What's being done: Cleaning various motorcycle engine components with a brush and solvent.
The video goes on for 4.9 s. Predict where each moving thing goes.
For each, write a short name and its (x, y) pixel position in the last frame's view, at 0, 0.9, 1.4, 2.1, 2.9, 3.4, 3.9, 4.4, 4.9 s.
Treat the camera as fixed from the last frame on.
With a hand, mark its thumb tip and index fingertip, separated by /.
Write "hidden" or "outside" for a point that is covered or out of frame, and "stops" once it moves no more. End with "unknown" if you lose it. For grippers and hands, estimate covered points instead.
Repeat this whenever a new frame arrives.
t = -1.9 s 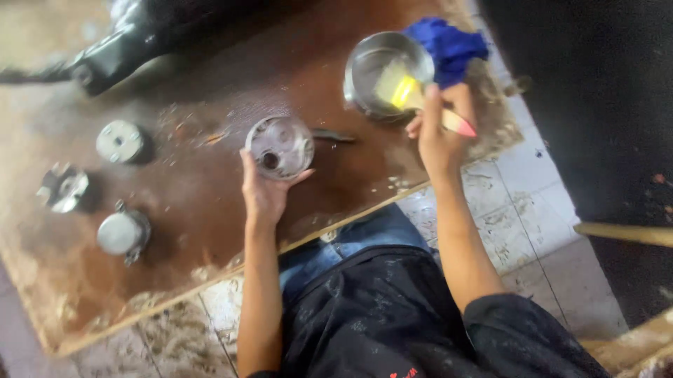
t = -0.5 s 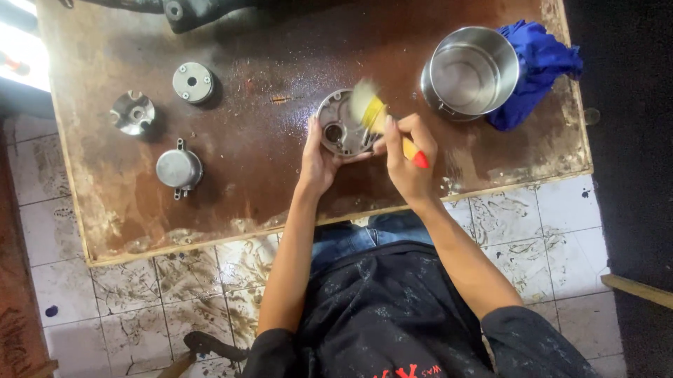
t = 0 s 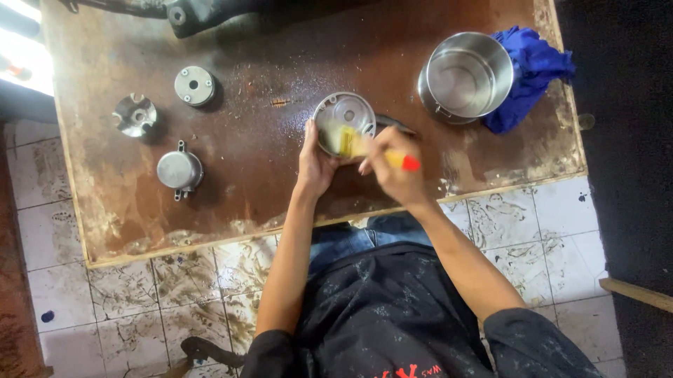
paintbrush with red-tipped handle: (370, 148) (386, 133) (387, 148) (394, 144) (388, 134) (364, 153) (366, 159) (385, 150) (388, 135)
left hand: (309, 123)/(329, 113) (314, 125)/(329, 115) (310, 124)/(326, 113) (310, 123)/(322, 110) (311, 123)/(327, 112) (307, 125)/(324, 114) (309, 124)/(320, 111) (304, 125)/(315, 110) (309, 124)/(321, 111)
right hand: (368, 139)/(373, 149) (376, 139)/(378, 147) (382, 142)/(385, 152) (392, 140)/(396, 151) (379, 138)/(381, 146) (360, 150)/(363, 151) (369, 148)/(374, 157) (384, 147)/(387, 158) (379, 140)/(381, 148)

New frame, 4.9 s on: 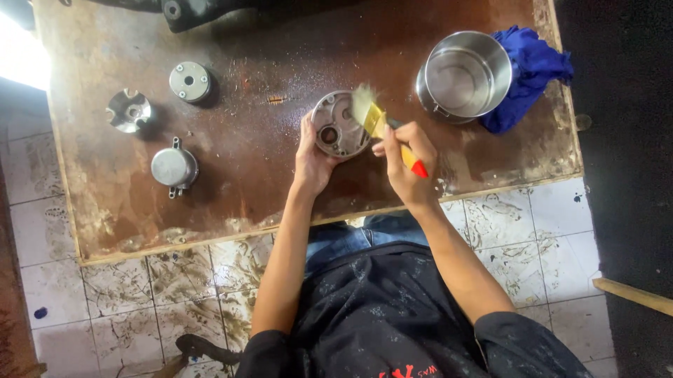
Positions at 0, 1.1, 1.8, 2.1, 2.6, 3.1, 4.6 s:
paintbrush with red-tipped handle: (388, 133) (377, 133) (365, 146) (358, 143) (379, 142) (370, 154) (388, 136)
right hand: (379, 138)/(381, 146) (366, 139)/(370, 148) (363, 143)/(369, 152) (357, 145)/(363, 152) (370, 145)/(374, 152) (370, 146)/(376, 156) (380, 142)/(384, 152)

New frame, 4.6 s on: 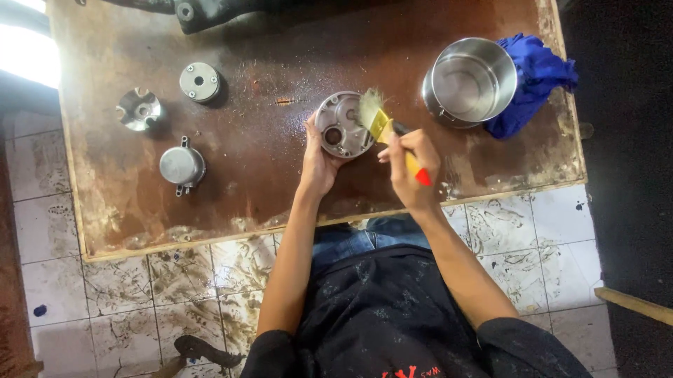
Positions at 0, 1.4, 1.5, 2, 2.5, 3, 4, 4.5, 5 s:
round aluminum gear cover: (345, 125) (350, 128) (350, 127) (344, 126) (342, 129) (340, 124) (344, 126) (342, 125) (332, 137)
paintbrush with red-tipped handle: (393, 140) (382, 138) (375, 145) (392, 131) (396, 156) (379, 171) (386, 134) (361, 162) (392, 164)
left hand: (307, 122)/(325, 109) (311, 125)/(328, 113) (308, 124)/(328, 110) (307, 124)/(325, 114) (302, 124)/(321, 113) (299, 124)/(318, 111) (307, 123)/(324, 112) (303, 124)/(317, 115) (307, 122)/(312, 102)
right hand: (385, 146)/(389, 156) (370, 144)/(372, 150) (372, 145)/(373, 152) (381, 136)/(384, 144) (395, 147)/(400, 156) (385, 159)/(391, 170) (375, 132)/(378, 143) (369, 150)/(370, 161) (406, 163)/(411, 172)

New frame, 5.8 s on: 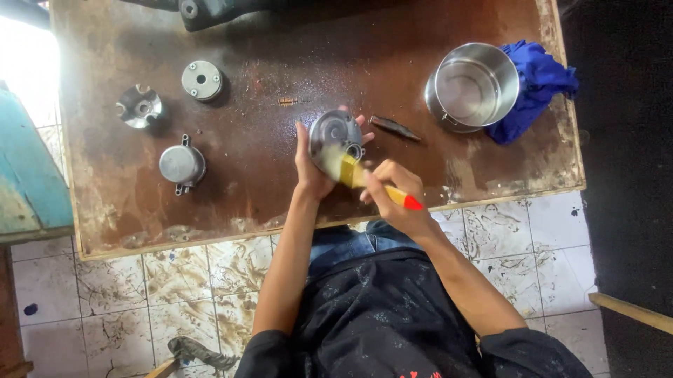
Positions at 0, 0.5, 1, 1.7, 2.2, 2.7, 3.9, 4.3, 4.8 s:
round aluminum gear cover: (335, 143) (329, 143) (321, 146) (334, 143) (338, 143) (341, 143) (337, 142) stops
paintbrush with red-tipped handle: (370, 181) (372, 169) (487, 111) (370, 155) (384, 142) (371, 155) (384, 150) (368, 167) (380, 156)
left hand: (296, 125)/(346, 108) (294, 126)/(332, 105) (290, 131)/(322, 109) (305, 124)/(332, 102) (309, 124)/(333, 103) (311, 124)/(337, 105) (308, 126)/(328, 105) stops
right hand: (374, 170)/(378, 179) (374, 162)/(380, 170) (488, 93)/(489, 110) (376, 147)/(379, 157) (383, 145)/(386, 152) (362, 161)/(366, 169) (380, 151)/(386, 162) (373, 161)/(378, 167) (387, 151)/(393, 160)

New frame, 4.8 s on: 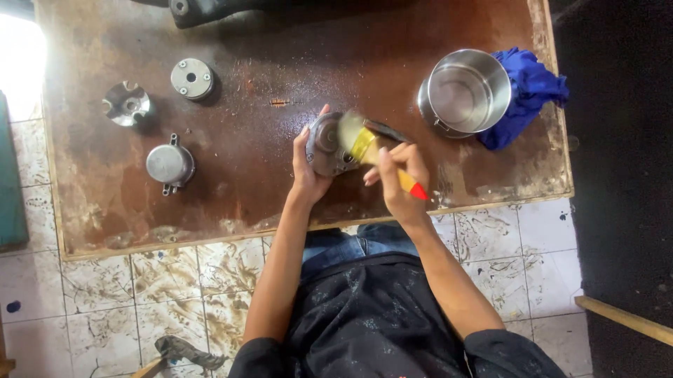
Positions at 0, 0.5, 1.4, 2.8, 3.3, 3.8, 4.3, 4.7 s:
paintbrush with red-tipped handle: (382, 158) (384, 152) (373, 157) (375, 148) (355, 168) (360, 171) (377, 161) (356, 190)
right hand: (389, 152)/(395, 162) (387, 148)/(391, 160) (379, 149)/(385, 158) (368, 151)/(371, 159) (348, 166)/(356, 175) (363, 156)/(367, 172) (379, 155)/(382, 166) (356, 187)/(360, 197)

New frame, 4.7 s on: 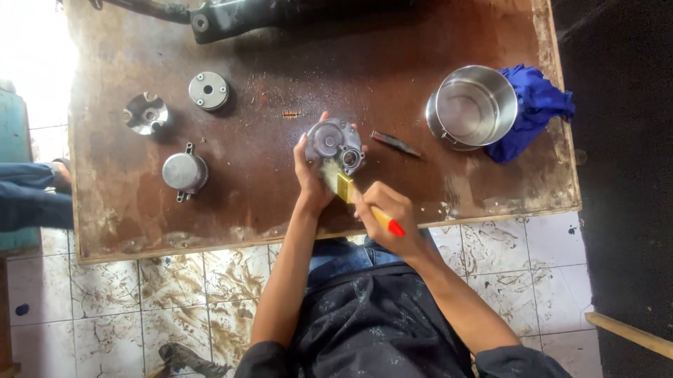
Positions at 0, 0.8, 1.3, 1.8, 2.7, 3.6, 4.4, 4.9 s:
round aluminum gear cover: (334, 146) (333, 154) (339, 154) (343, 156) (312, 126) (214, 44) (300, 31) (300, 31)
paintbrush with red-tipped handle: (360, 200) (393, 185) (401, 170) (370, 185) (383, 147) (298, 63) (408, 119) (501, 101)
notched metal ramp plate: (146, 113) (146, 113) (146, 113) (146, 113) (146, 113) (146, 113) (280, 126) (370, 135)
left hand: (303, 136)/(329, 113) (304, 138)/(331, 116) (306, 136)/(334, 113) (315, 138)/(342, 118) (328, 143)/(320, 111) (245, 70)/(236, 35) (324, 101)/(329, 90) (350, 116)/(378, 101)
right hand: (360, 197)/(364, 207) (403, 180)/(404, 188) (404, 170)/(407, 181) (374, 176)/(378, 185) (389, 123)/(392, 141) (278, 51)/(299, 67) (416, 101)/(418, 118) (516, 88)/(515, 110)

